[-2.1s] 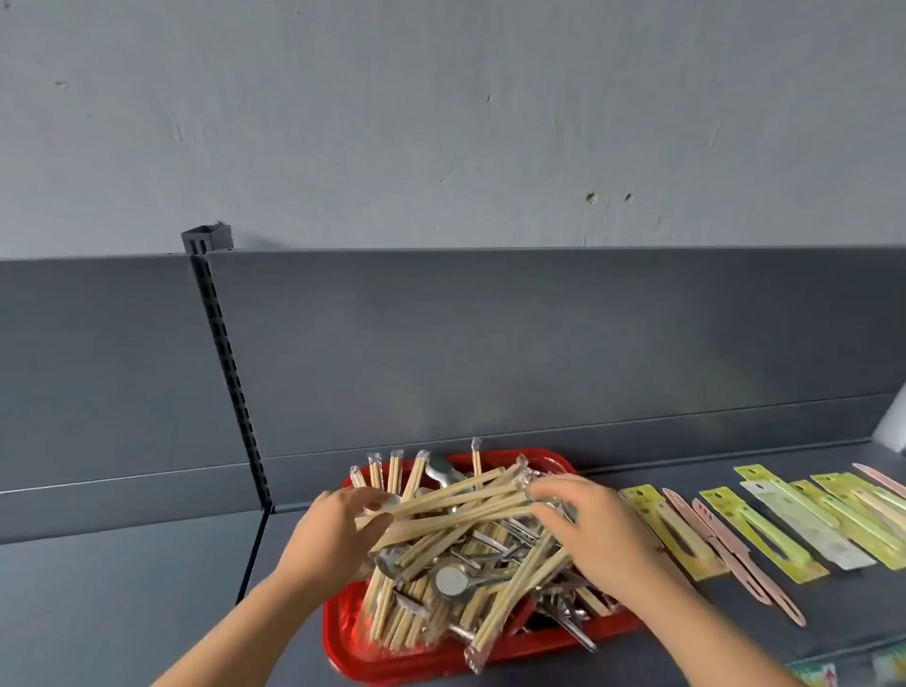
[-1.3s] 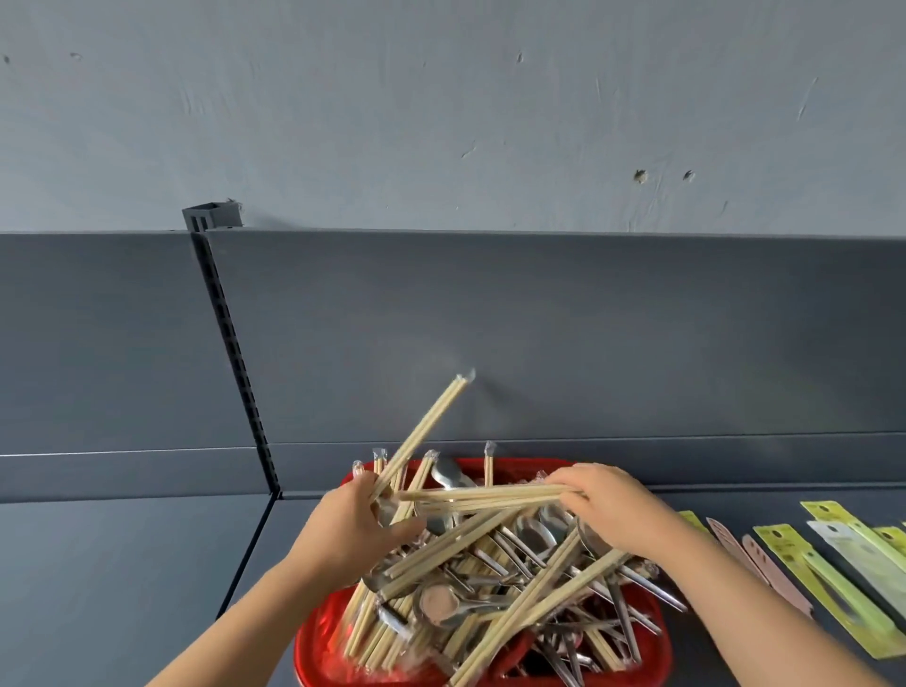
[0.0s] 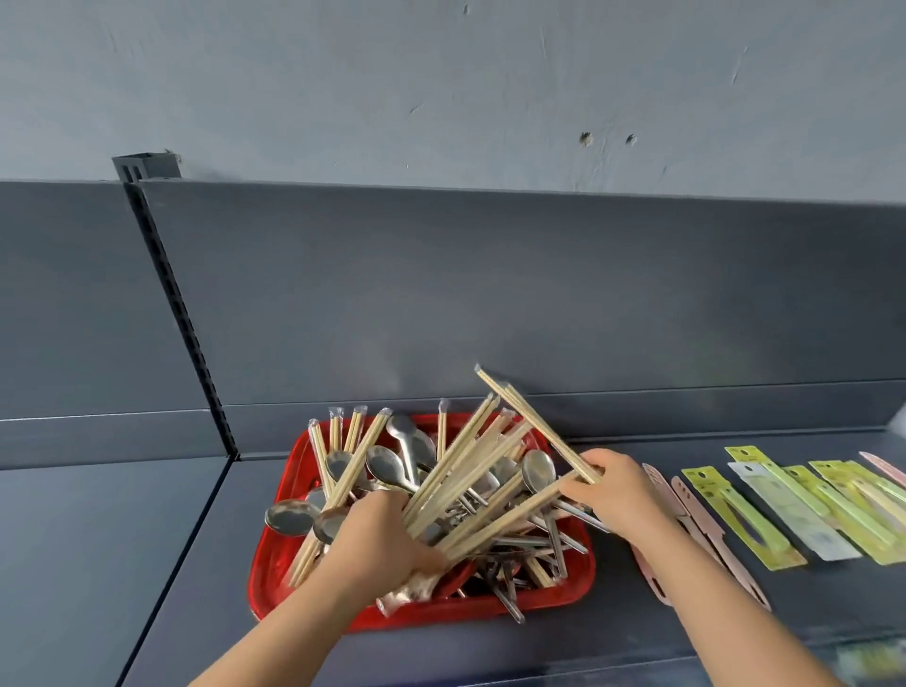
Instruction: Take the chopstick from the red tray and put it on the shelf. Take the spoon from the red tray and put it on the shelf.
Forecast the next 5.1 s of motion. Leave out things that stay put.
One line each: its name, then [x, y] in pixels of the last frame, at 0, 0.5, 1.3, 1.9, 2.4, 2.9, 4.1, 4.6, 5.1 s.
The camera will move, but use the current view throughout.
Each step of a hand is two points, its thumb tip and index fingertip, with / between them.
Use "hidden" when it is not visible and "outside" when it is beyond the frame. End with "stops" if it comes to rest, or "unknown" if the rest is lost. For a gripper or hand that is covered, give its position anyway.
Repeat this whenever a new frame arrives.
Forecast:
bunch of wrapped wooden chopsticks: [446, 479] [426, 460] [236, 401] outside outside outside outside hidden hidden
few wrapped wooden chopsticks: [545, 429] [506, 396] [308, 369] outside outside outside outside hidden hidden
left hand: [448, 559]/[421, 540] [420, 529]/[401, 525] [282, 473]/[263, 479] outside outside outside outside [92, 605]/[126, 581] [406, 474]/[415, 464]
right hand: [563, 482]/[566, 474] [523, 448]/[526, 446] [336, 429]/[351, 449] outside outside outside outside outside [540, 543]/[561, 524]

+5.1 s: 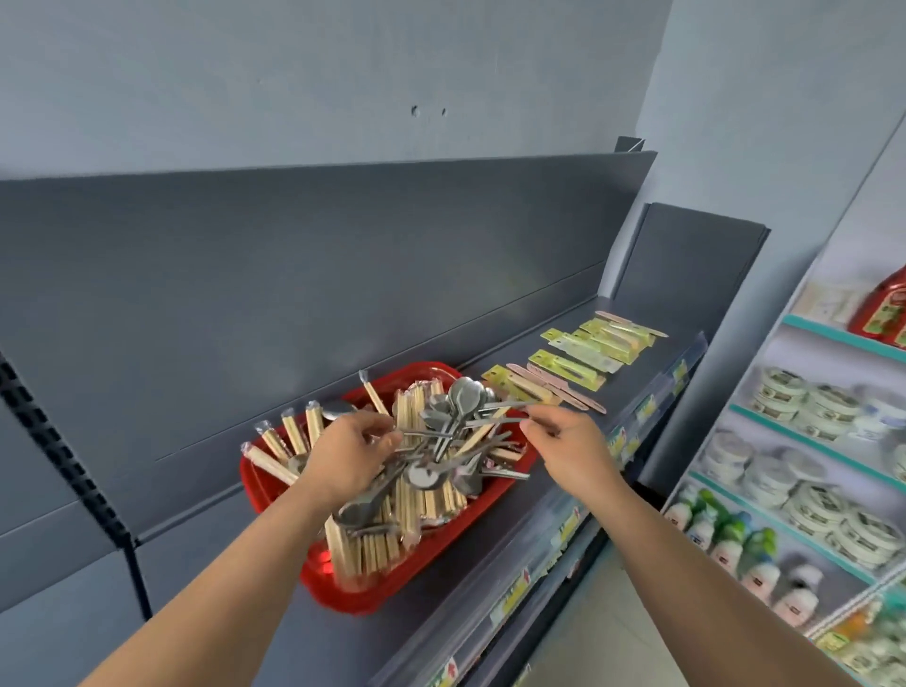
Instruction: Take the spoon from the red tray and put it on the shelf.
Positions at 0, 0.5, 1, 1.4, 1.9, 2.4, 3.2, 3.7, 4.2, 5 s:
bunch of steel spoons: hidden hidden [417, 413] [420, 398] [421, 394] [392, 400] [389, 393] [385, 391] [374, 343] outside
bunch of steel spoons: [471, 418] [460, 402] [459, 394] [436, 393] [475, 405] [445, 393] [433, 390] [433, 374] [437, 298] [61, 602]
left hand: [398, 432]/[393, 425] [429, 427]/[423, 428] [398, 394]/[404, 393] [433, 403]/[408, 397] [413, 411]/[397, 403] [382, 419]/[378, 419] [378, 412]/[383, 421] [375, 412]/[381, 422] [368, 366]/[380, 372] outside
right hand: [523, 422]/[523, 407] [471, 392]/[472, 392] [469, 369]/[469, 370] [443, 373]/[444, 374] [469, 398]/[464, 387] [461, 391]/[476, 403] [455, 395]/[435, 393] [449, 385]/[444, 390] [451, 312]/[457, 320] [137, 591]/[154, 597]

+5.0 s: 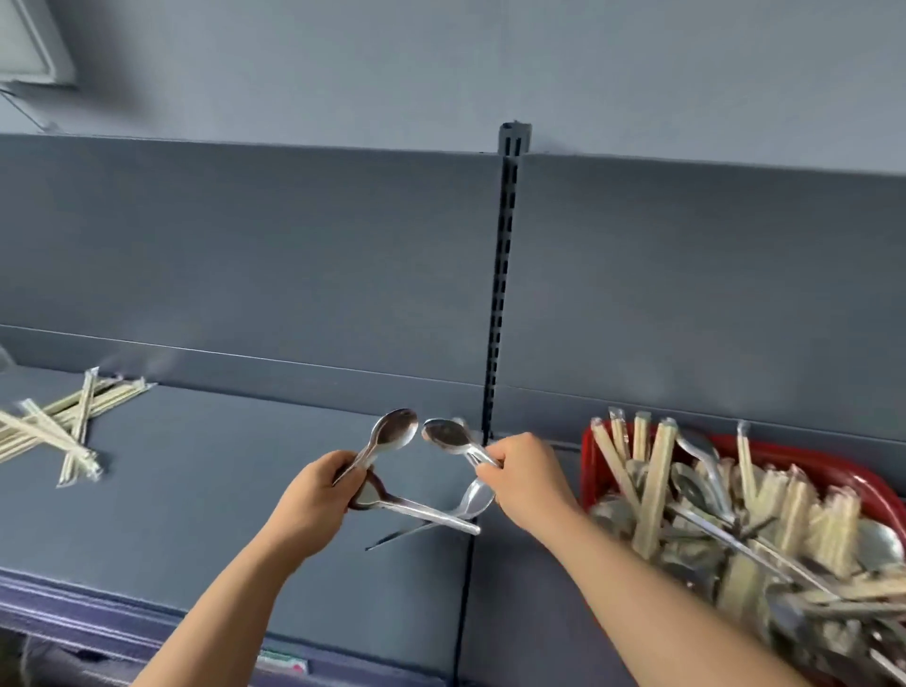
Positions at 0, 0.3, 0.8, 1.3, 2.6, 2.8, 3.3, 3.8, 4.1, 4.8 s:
bunch of steel spoons: [382, 442] [363, 463] [370, 466] [378, 480] stops
bunch of steel spoons: [462, 443] [423, 465] [415, 466] [432, 490] stops
bunch of steel spoons: hidden hidden hidden hidden [736, 535] [755, 520] [724, 502] [776, 530] [792, 537] [801, 535]
left hand: [363, 465]/[374, 491] [344, 475]/[343, 489] [348, 474]/[345, 467] [416, 446]/[420, 440] [667, 478]/[654, 467] [735, 500]/[705, 481] [743, 518]/[735, 490] [712, 535]/[736, 515] [745, 537]/[751, 531] [752, 478]/[760, 465]
right hand: [492, 471]/[503, 484] [438, 492]/[442, 512] [437, 489]/[418, 489] [542, 476]/[553, 464] [765, 561]/[785, 566] [784, 528]/[779, 516] [746, 498]/[742, 498] [883, 519]/[885, 519] outside outside

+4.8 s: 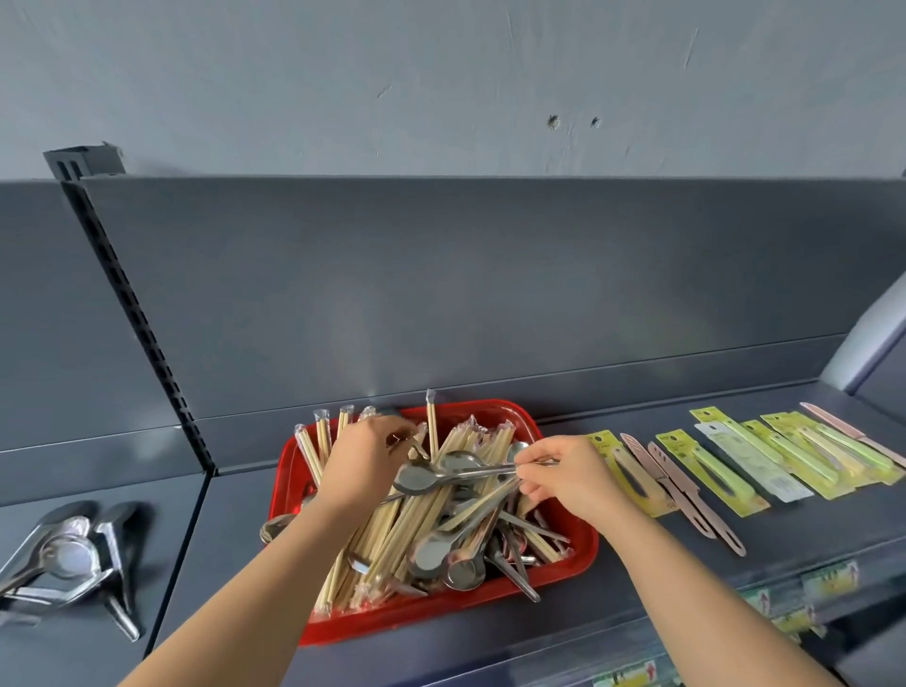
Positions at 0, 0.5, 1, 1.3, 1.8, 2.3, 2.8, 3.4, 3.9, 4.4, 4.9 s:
bunch of steel spoons: [453, 473] [449, 468] [458, 461] [486, 431] [451, 460] [415, 428] [374, 449] [368, 494] [370, 509] [267, 483] [38, 576]
bunch of steel spoons: [456, 533] [456, 533] [456, 533] [456, 533] [456, 533] [456, 533] [459, 519] [465, 506] [458, 504] [326, 438] [138, 507]
left hand: [408, 439]/[415, 426] [392, 427]/[397, 422] [378, 467]/[372, 478] [359, 464]/[365, 487] [389, 496]/[368, 518] [416, 445]/[411, 472] [375, 446]/[379, 461] [365, 489]/[347, 510] [368, 505]/[354, 522] [258, 483]/[253, 510] [5, 583]/outside
right hand: [520, 474]/[516, 466] [518, 468]/[515, 463] [528, 454]/[522, 454] [544, 440]/[540, 436] [509, 476]/[508, 473] [476, 470]/[477, 463] [482, 505]/[468, 487] [489, 491]/[479, 488] [489, 519]/[506, 533] [342, 448]/[339, 478] [146, 529]/[129, 552]

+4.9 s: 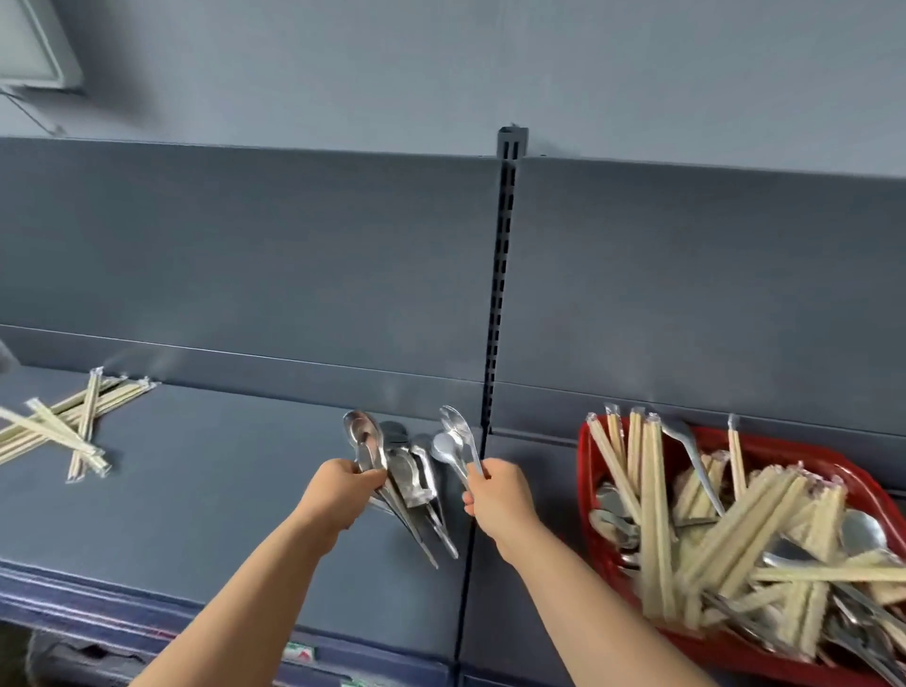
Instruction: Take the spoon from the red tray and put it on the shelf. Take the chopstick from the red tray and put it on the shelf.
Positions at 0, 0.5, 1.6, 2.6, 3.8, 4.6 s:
bunch of steel spoons: [379, 475] [380, 486] [383, 455] stops
bunch of steel spoons: [459, 446] [434, 479] [440, 474] stops
bunch of wrapped wooden chopsticks: [655, 517] [655, 517] [654, 508] [699, 503] [738, 505] [716, 393]
few wrapped wooden chopsticks: hidden hidden [817, 566] [819, 582] [877, 527] [887, 334]
left hand: [378, 476]/[365, 486] [370, 447]/[360, 479] [647, 466]/[629, 472] [732, 530]/[710, 502] [752, 523]/[727, 518] [723, 401]/[700, 413]
right hand: [474, 470]/[464, 486] [447, 469]/[449, 492] [793, 517]/[800, 543] [806, 569]/[794, 541] [810, 530]/[843, 552] [838, 372]/[807, 372]

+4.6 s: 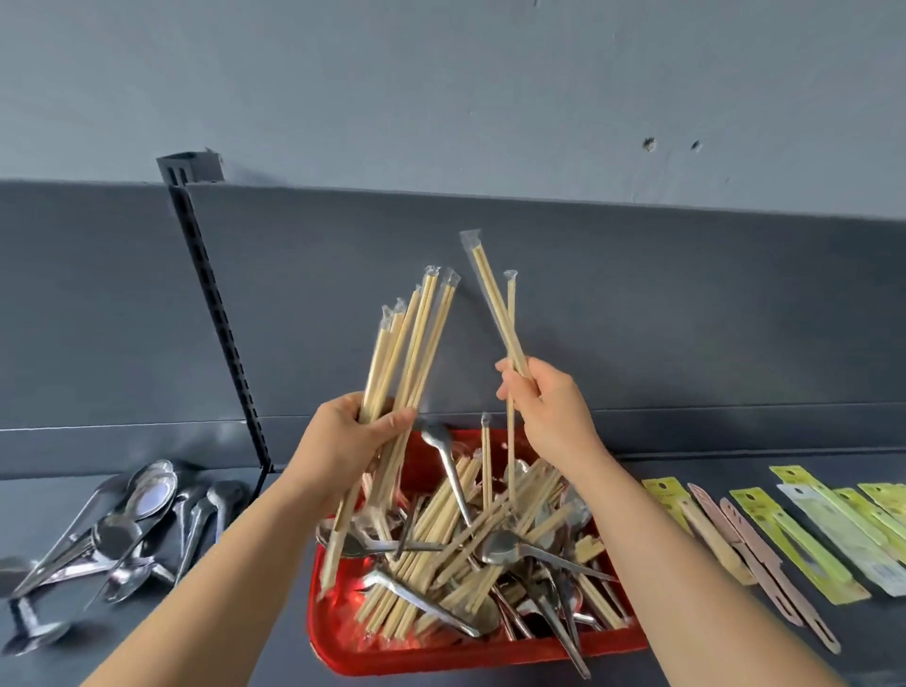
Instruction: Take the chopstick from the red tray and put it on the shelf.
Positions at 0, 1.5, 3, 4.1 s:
bunch of wrapped wooden chopsticks: [389, 404] outside outside hidden
few wrapped wooden chopsticks: [507, 333] outside outside hidden
left hand: [414, 408]/[402, 423] outside outside [325, 517]/[332, 512]
right hand: [510, 367]/[494, 370] outside outside outside

